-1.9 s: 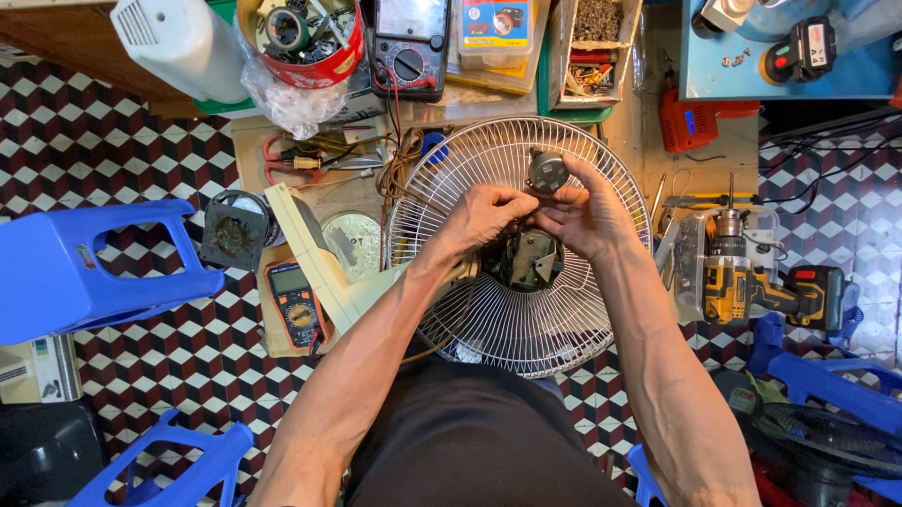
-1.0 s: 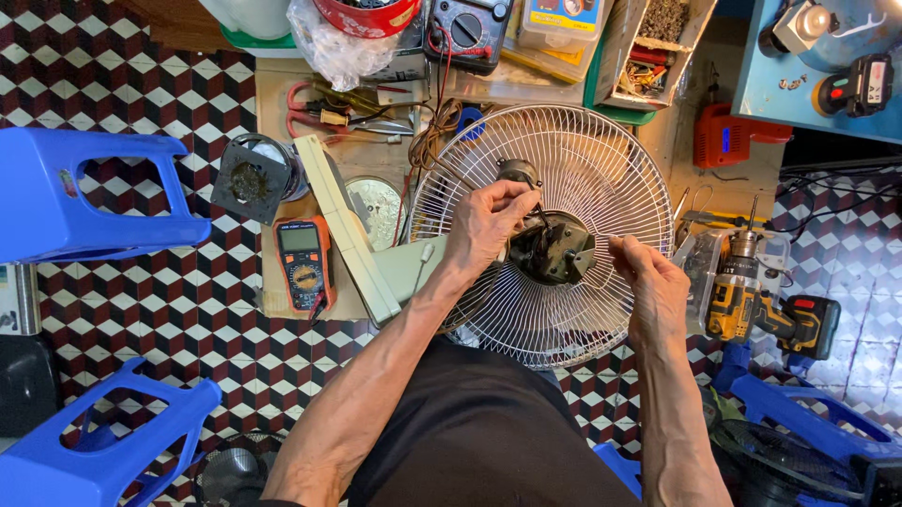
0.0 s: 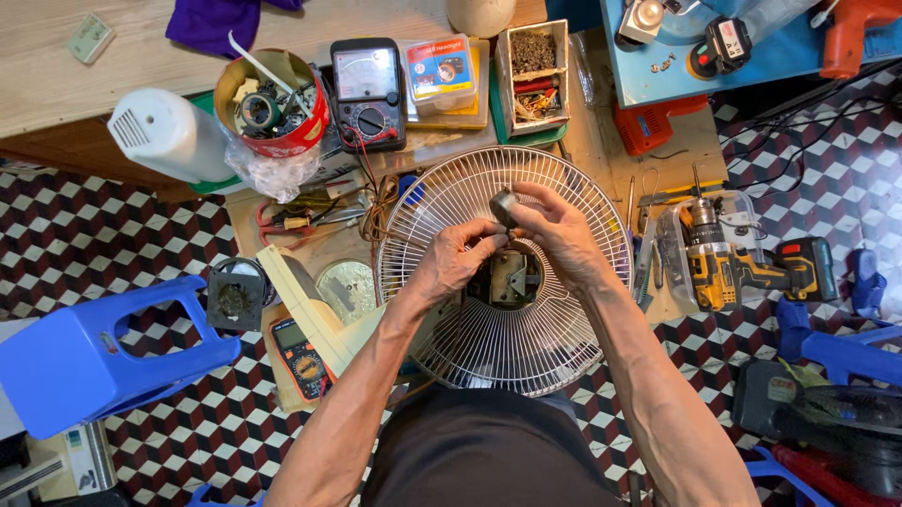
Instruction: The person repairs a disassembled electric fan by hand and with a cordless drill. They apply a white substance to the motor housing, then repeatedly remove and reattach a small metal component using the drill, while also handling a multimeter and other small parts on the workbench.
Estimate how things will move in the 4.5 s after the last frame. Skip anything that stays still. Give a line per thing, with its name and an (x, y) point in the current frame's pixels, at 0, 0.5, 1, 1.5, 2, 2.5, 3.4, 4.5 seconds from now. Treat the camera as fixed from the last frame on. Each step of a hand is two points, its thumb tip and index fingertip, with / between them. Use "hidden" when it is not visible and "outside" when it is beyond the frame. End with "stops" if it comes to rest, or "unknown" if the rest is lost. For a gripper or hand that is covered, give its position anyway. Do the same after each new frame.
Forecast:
small round metal oscillation motor: (505, 208) (513, 210) (507, 224) (506, 231) (505, 231) (506, 234) (498, 235) (506, 228)
left hand: (498, 240)/(506, 237) (491, 218)/(493, 208) (502, 228)/(516, 213) (500, 237)/(517, 223) (507, 243)/(521, 221) (509, 258)/(519, 220) (492, 235)/(512, 211) (496, 231)/(514, 218)
right hand: (516, 210)/(513, 187) (500, 238)/(530, 183) (528, 236)/(532, 204) (519, 244)/(529, 227) (523, 241)/(526, 237) (537, 221)/(536, 265) (522, 232)/(517, 269) (515, 248)/(524, 240)

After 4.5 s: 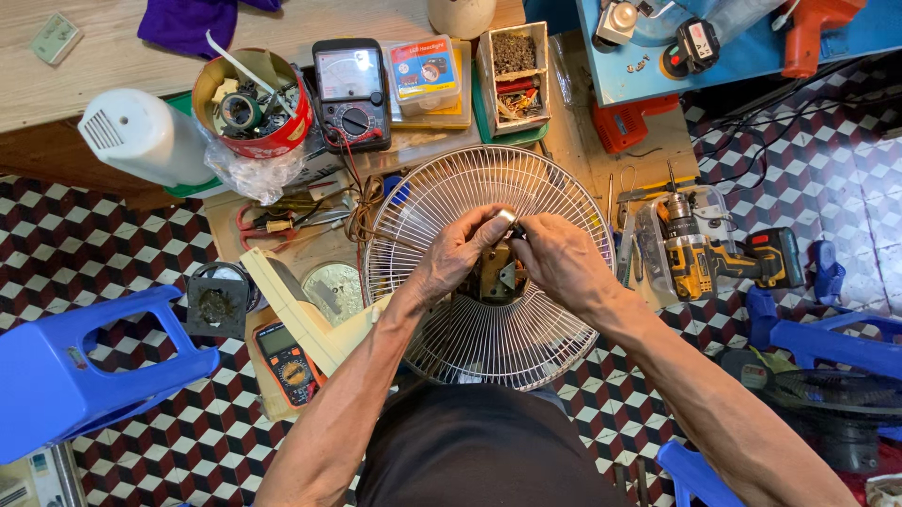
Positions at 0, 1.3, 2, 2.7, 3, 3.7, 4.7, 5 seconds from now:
small round metal oscillation motor: (506, 223) (430, 203) stops
left hand: (497, 226)/(510, 214) (427, 207)/(429, 203) (560, 197)/(571, 192) (534, 207)/(541, 205) (472, 222)/(480, 214) (329, 257)/(345, 249) (405, 246)/(415, 238) (388, 271)/(399, 258)
right hand: (512, 243)/(521, 235) (590, 307)/(593, 289) (675, 212)/(643, 212) (611, 167)/(588, 175) (536, 169)/(517, 174) (393, 152)/(388, 162) (570, 171)/(556, 177) (548, 165)/(533, 171)

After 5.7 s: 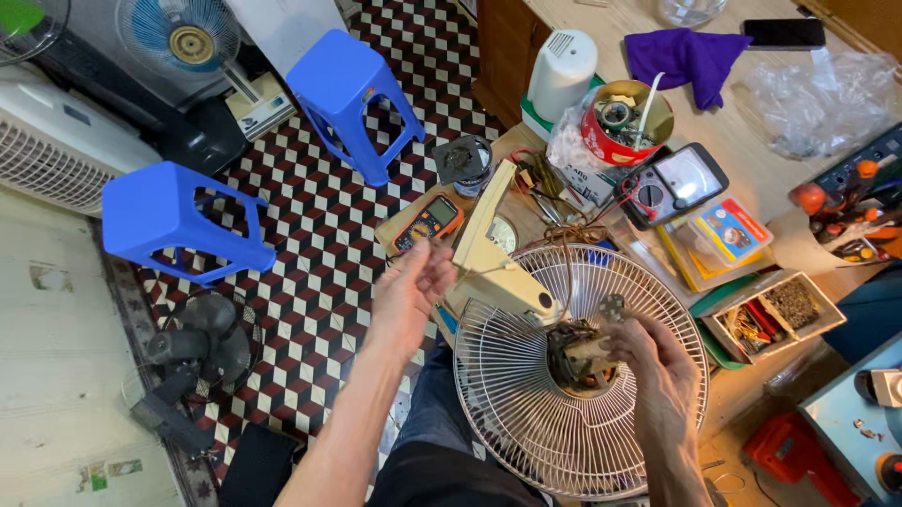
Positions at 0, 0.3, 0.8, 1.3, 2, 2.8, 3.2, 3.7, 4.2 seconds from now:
cream electric fan with wire guard: (568, 352) (564, 336) (583, 377) stops
gray square soldering tray: (459, 159) (459, 159) (470, 180) (502, 141) (646, 144) stops
large white tissue piece: hidden hidden hidden hidden (483, 177) (483, 177) (483, 177) (472, 193) (478, 153)
left hand: (419, 245)/(434, 246) (368, 207)/(381, 212) (327, 222)/(339, 226) (378, 196)/(388, 203) (466, 184)/(474, 198) (475, 193)/(475, 196) (486, 202)/(489, 195) (450, 168)/(454, 175) (441, 129)/(451, 139)
right hand: (635, 325)/(623, 313) (465, 202)/(503, 167) (456, 205)/(495, 161) (488, 160)/(533, 120) (570, 158)/(622, 138) (519, 218)/(544, 210) (512, 187)/(511, 179) (486, 213)/(486, 199) (486, 200)/(494, 190)

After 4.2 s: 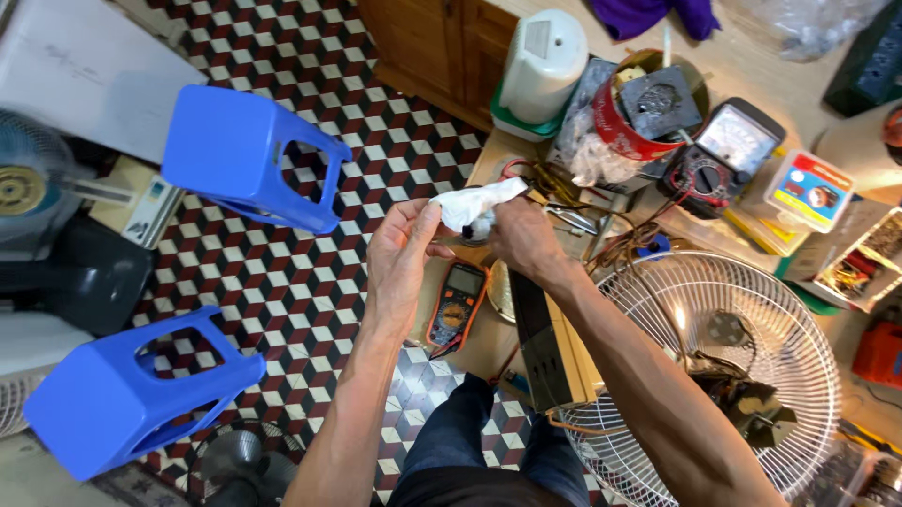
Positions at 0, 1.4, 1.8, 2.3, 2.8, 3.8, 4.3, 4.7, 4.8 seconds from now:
large white tissue piece: (475, 201) (748, 390) (806, 417) outside outside (871, 458) (863, 469) (857, 483) (865, 486)
small white tissue piece: hidden (838, 497) (901, 418) hidden hidden hidden (843, 419) stops
left hand: (432, 208)/(443, 208) (679, 363)/(684, 363) (743, 401)/(740, 396) outside/(886, 496) outside/(895, 461) (814, 425)/(822, 419) (830, 464)/(806, 452) (833, 491)/(837, 457) (837, 500)/(855, 459)
right hand: (487, 231)/(489, 214) (831, 479)/(797, 467) (892, 421)/(893, 420) outside outside/(893, 463) (892, 480)/(867, 449) (893, 472)/(822, 461) (850, 453)/(804, 442) (853, 451)/(818, 435)

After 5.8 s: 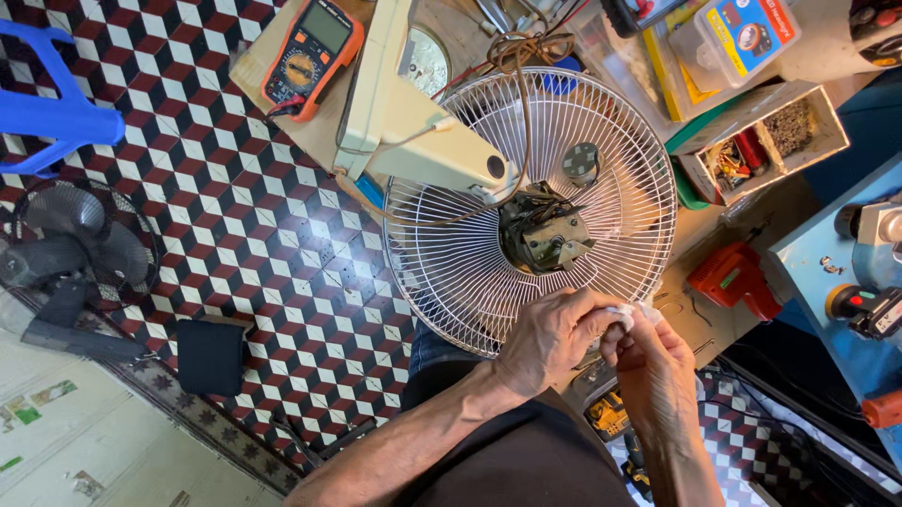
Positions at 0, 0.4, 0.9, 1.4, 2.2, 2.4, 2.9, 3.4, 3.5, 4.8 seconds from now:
large white tissue piece: (627, 315) (654, 338) (508, 338) hidden hidden hidden hidden hidden hidden hidden
yellow and black cordless drill: (612, 418) (612, 418) (612, 418) (625, 411) outside outside (695, 416) (675, 401) (676, 399) (686, 344)
left hand: (616, 320)/(616, 306) (660, 335)/(673, 319) (514, 294)/(518, 318) (487, 252)/(477, 222) (547, 251)/(526, 206) (566, 257)/(541, 211) (575, 256)/(552, 217) stops
right hand: (635, 319)/(623, 313) (643, 335)/(630, 339) (761, 457)/(742, 448) (597, 416)/(634, 403) (729, 457)/(746, 433) (705, 435)/(723, 412) (671, 381)/(692, 360) (649, 364)/(677, 336) (648, 362)/(676, 335) (680, 352)/(708, 302)

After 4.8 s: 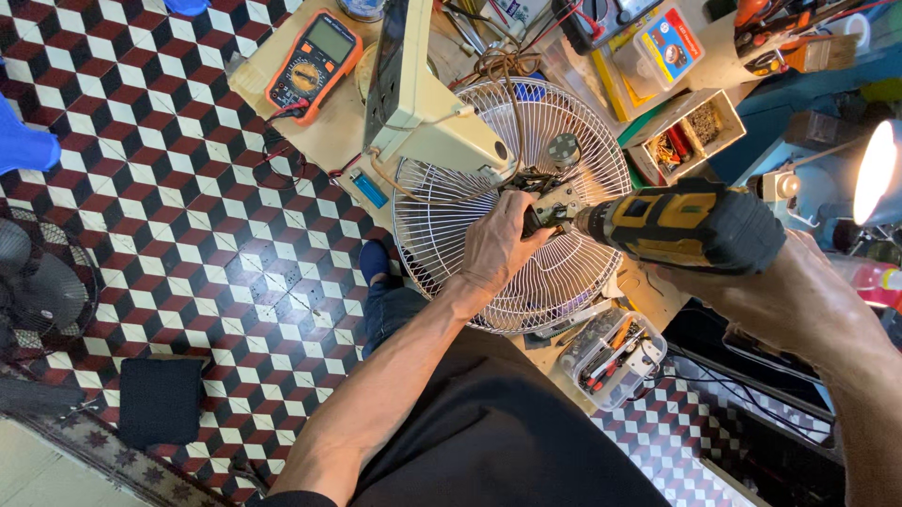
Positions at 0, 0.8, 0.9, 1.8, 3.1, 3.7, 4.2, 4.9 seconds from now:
yellow and black cordless drill: (679, 230) (667, 244) (662, 258) (658, 246) (717, 197) (708, 200) (708, 201) (684, 187)
right hand: (656, 277)/(669, 241) (670, 285)/(669, 230) (690, 297)/(659, 214) (682, 276)/(640, 195) (678, 248)/(693, 208) (676, 252)/(691, 219) (678, 252)/(691, 222) (676, 236)/(687, 203)

